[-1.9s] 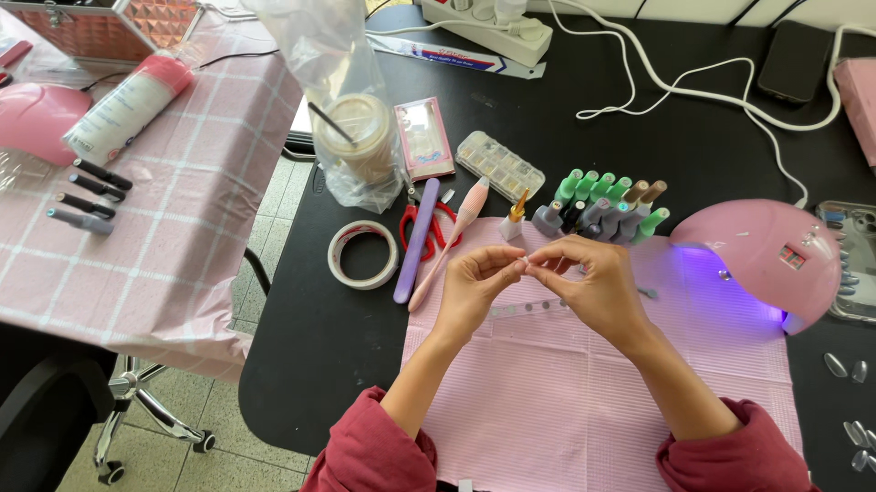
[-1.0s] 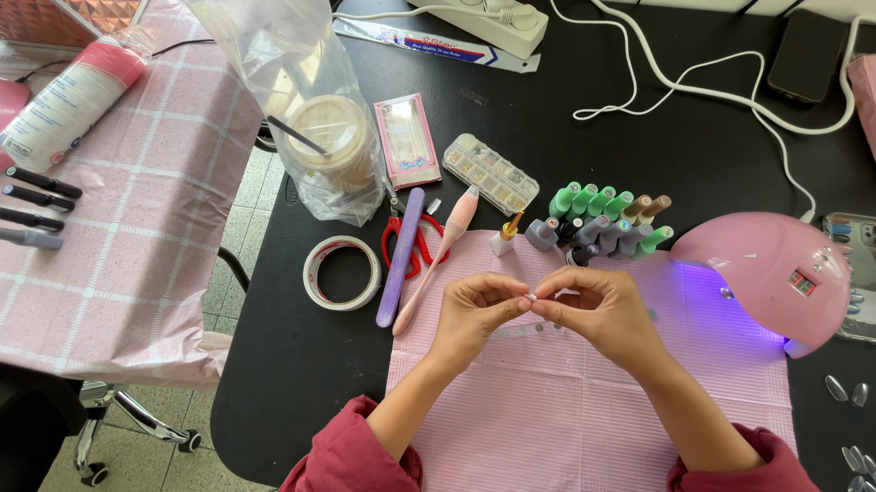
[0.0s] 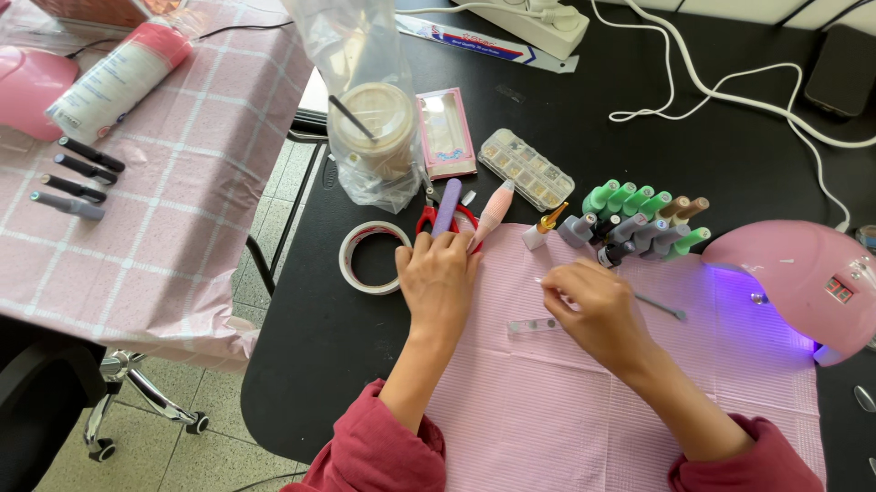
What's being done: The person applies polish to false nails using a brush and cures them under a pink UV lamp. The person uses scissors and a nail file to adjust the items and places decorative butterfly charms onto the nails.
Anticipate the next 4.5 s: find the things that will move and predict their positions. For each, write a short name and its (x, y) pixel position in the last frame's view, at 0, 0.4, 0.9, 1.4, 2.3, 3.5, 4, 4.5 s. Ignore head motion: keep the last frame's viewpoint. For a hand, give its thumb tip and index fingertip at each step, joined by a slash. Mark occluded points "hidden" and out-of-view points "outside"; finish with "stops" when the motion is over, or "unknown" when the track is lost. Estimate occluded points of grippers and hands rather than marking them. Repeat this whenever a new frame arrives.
pink long-handled brush tool: (480, 235) (471, 223) (450, 215) (458, 219) (521, 253) (599, 247) stops
white bottle with gold cap: (542, 228) (542, 228) (542, 228) (542, 228) (554, 241) (610, 310) (660, 261) (710, 260)
left hand: (479, 257)/(469, 240) (468, 237)/(465, 229) (454, 228)/(449, 218) (459, 238)/(454, 228) (530, 271)/(514, 244) (618, 322)/(621, 303) (589, 256)/(594, 234) (594, 250)/(597, 179)
right hand: (541, 283)/(542, 294) (517, 262)/(510, 263) (495, 222)/(489, 220) (512, 270)/(492, 252) (556, 239)/(557, 231) (723, 274)/(675, 308) (685, 250)/(687, 249) (730, 244)/(740, 236)

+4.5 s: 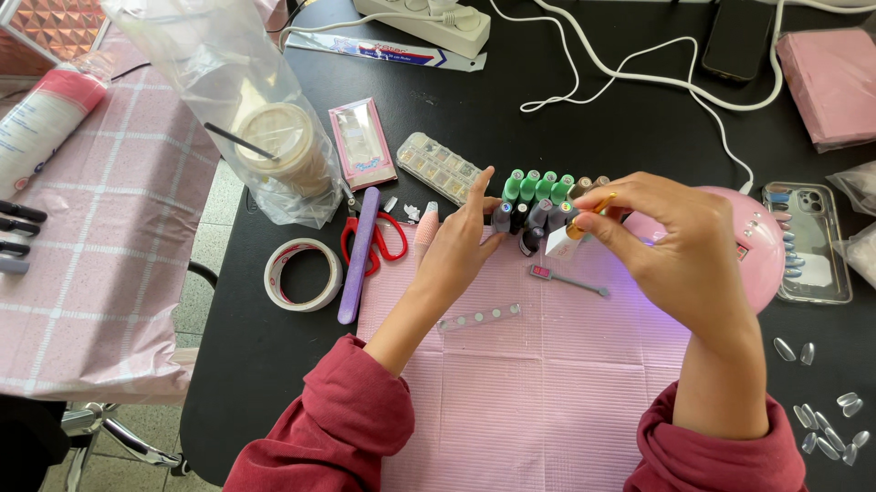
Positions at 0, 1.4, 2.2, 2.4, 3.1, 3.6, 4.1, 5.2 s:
white bottle with gold cap: (572, 234) (465, 219) stops
black polish bottle with white-dot cap: (517, 219) (517, 219) (506, 251) (507, 252) (507, 252) (507, 254) (534, 244) (538, 242)
black polish bottle with white label: (531, 239) (491, 255) (492, 254) (492, 254) (492, 253) (494, 249) (512, 240) (519, 242)
left hand: (501, 238)/(490, 170) (472, 254)/(478, 194) (463, 258)/(456, 239) (473, 264)/(472, 242) (489, 267)/(496, 242) (491, 263)/(493, 244) (509, 256)/(512, 236) (463, 234)/(462, 225)
right hand: (575, 217)/(579, 208) (495, 246)/(501, 236) (512, 260)/(517, 233) (500, 223)/(498, 206) (516, 210)/(512, 198) (518, 264)/(518, 249) (545, 248)/(548, 238) (550, 249)/(546, 238)

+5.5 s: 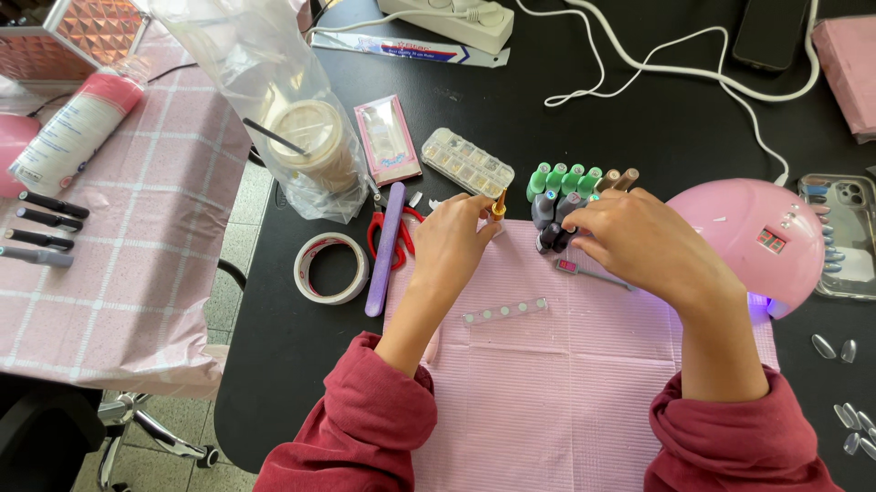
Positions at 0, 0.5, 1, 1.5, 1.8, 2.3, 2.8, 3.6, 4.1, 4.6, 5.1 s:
white bottle with gold cap: (497, 210) (513, 196) (517, 177) stops
clear nail holder strip: (505, 312) (505, 312) (505, 312) (505, 312) (505, 312) (505, 312) (505, 312) (505, 312) (530, 307) (487, 260) (483, 263)
gray magnet wand with pink tip: (593, 275) (593, 275) (593, 275) (593, 275) (593, 275) (593, 275) (593, 275) (593, 275) (571, 268) (551, 278) (446, 285)
left hand: (496, 227)/(491, 214) (513, 212)/(509, 196) (501, 195)/(504, 155) (473, 193)/(504, 165) (492, 206)/(502, 157) (487, 200)/(501, 157) (501, 211)/(491, 147) (506, 293)/(502, 267) (519, 324)/(508, 299) (476, 285)/(462, 264) (437, 271)/(415, 262)
right hand: (576, 245)/(572, 235) (598, 238)/(586, 212) (610, 241)/(592, 208) (597, 249)/(586, 213) (570, 265)/(565, 237) (580, 255)/(568, 225) (597, 257)/(582, 221) (611, 304)/(611, 285) (594, 282)/(604, 287) (575, 299)/(585, 298) (465, 288)/(475, 264)

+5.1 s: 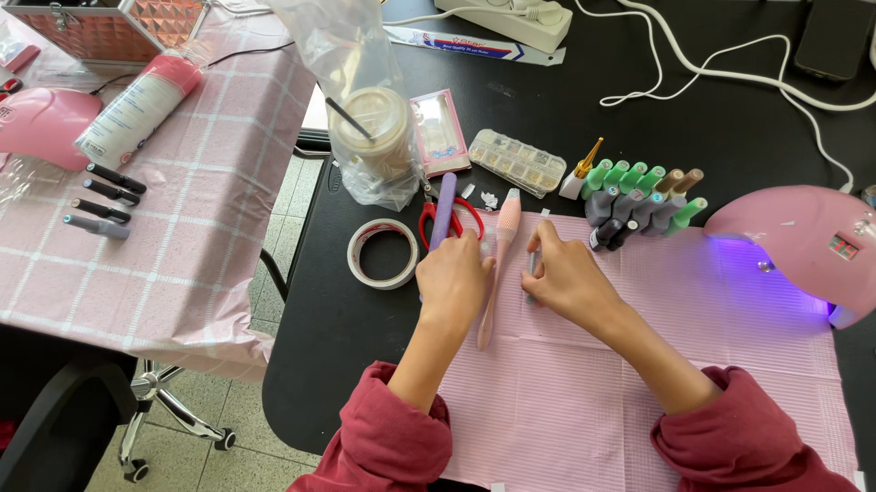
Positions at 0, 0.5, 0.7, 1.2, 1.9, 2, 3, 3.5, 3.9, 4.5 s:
pink long-handled brush tool: (500, 265) (500, 265) (500, 265) (500, 265) (500, 265) (500, 265) (500, 265) (500, 265) (500, 265) (451, 258)
purple nail file: (441, 221) (441, 221) (441, 221) (455, 201) (426, 203) (424, 200) (451, 217) stops
red-handled scissors: (445, 215) (445, 215) (445, 215) (445, 215) (448, 211) (449, 212) (548, 220) (521, 239) (517, 242) (518, 250)
clear nail holder strip: (546, 252) (535, 256) (594, 281) (588, 292) (572, 322) stops
gray magnet wand with pink tip: (531, 268) (482, 296) stops
left hand: (490, 262)/(469, 252) (564, 279)/(544, 262) (558, 275)/(539, 268) (443, 228)/(434, 207) (438, 220)/(418, 194) (436, 218)/(415, 192) (468, 249)/(442, 234) (476, 251)/(443, 244) (472, 239)/(450, 234) (477, 269)/(461, 264)
right hand: (520, 279)/(532, 256) (546, 298)/(551, 232) (624, 299)/(613, 285) (571, 295)/(561, 266) (454, 243)/(453, 248) (452, 247)/(454, 249) (580, 256)/(572, 238) (551, 276)/(538, 269) (549, 275)/(537, 262) (542, 284)/(530, 272)

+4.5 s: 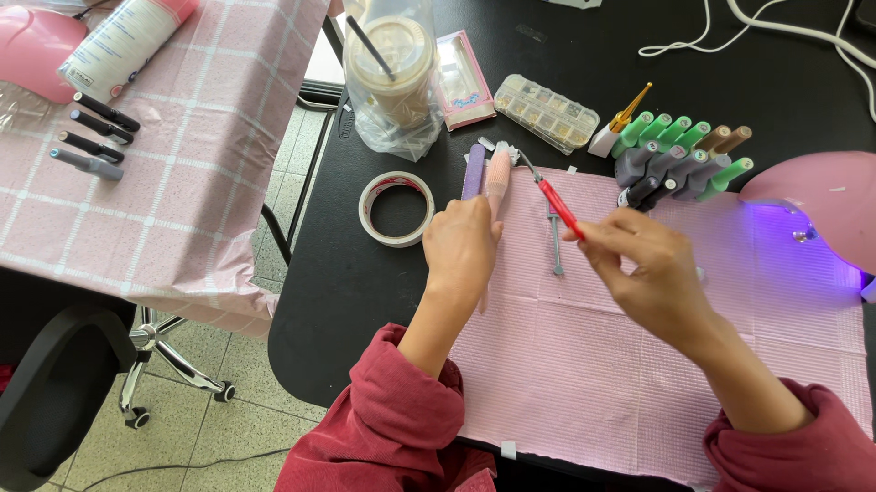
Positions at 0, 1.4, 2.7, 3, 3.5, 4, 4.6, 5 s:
purple nail file: (474, 175) (474, 177) (470, 208) stops
red-handled scissors: (554, 201) (522, 228) (524, 225) (521, 230) (526, 220) (526, 226) stops
gray magnet wand with pink tip: (554, 239) (554, 239) (554, 239) (554, 239) (554, 239) (554, 239) (561, 218) (565, 216)
left hand: (496, 228)/(479, 222) (490, 235)/(475, 230) (486, 232)/(472, 232) (487, 229)/(472, 229) (489, 229)/(472, 229) (502, 225)/(477, 228) (534, 245)/(508, 232) (505, 213)/(484, 217)
right hand: (575, 241)/(564, 227) (539, 281)/(515, 275) (540, 274)/(520, 269) (536, 282)/(513, 276) (534, 268)/(509, 263) (568, 262)/(568, 253) (567, 253)/(569, 245) (566, 242)/(570, 240)

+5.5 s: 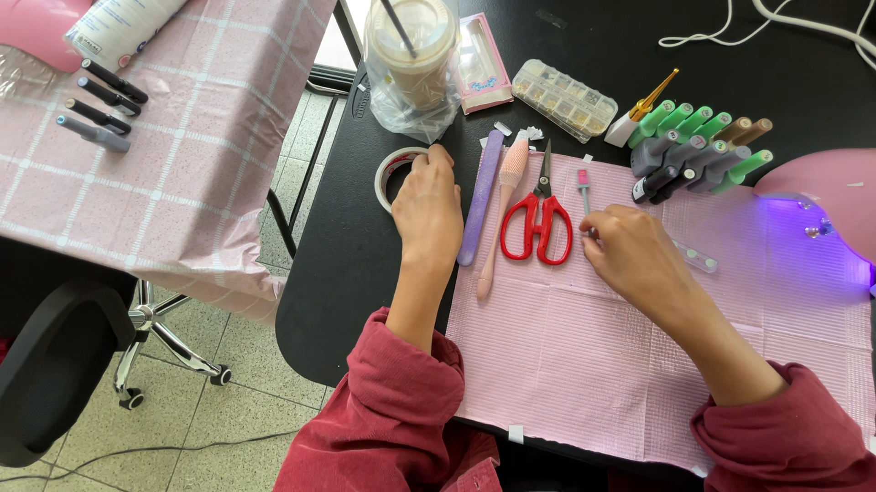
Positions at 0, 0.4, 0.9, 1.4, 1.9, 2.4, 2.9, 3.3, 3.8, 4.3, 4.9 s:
roll of white tape: (408, 182) (426, 182) stops
clear nail holder strip: (695, 258) (695, 258) (659, 226) (653, 234) stops
gray magnet wand with pink tip: (584, 201) (619, 193) (619, 193) (619, 193) (619, 193) (619, 193) (619, 193) (619, 193) (619, 193) (619, 193) hidden
black polish bottle with white-dot cap: (672, 186) (672, 186) (672, 186) (684, 181) (687, 188) (700, 189) (699, 209) (684, 218) (683, 223) (687, 216) (685, 192)
black polish bottle with white label: (652, 184) (652, 184) (652, 184) (665, 179) (660, 180) (668, 183) hidden hidden hidden hidden (670, 198)
left hand: (450, 191)/(446, 171) (466, 201)/(460, 185) (564, 203)/(557, 186) (653, 211)/(665, 175) (658, 202)/(659, 177) (675, 204)/(671, 169) (667, 221)/(688, 190) (658, 224)/(678, 191) (660, 229)/(678, 185) (661, 224)/(673, 188) (648, 201)/(660, 182)
right hand: (584, 239)/(586, 236) (585, 234)/(585, 231) (635, 257)/(633, 239) (674, 200)/(697, 177) (679, 206)/(692, 185) (682, 209)/(697, 193) (689, 231)/(708, 195) (690, 224)/(711, 219) (691, 233)/(712, 219) (673, 229)/(697, 204) (664, 202)/(685, 193)

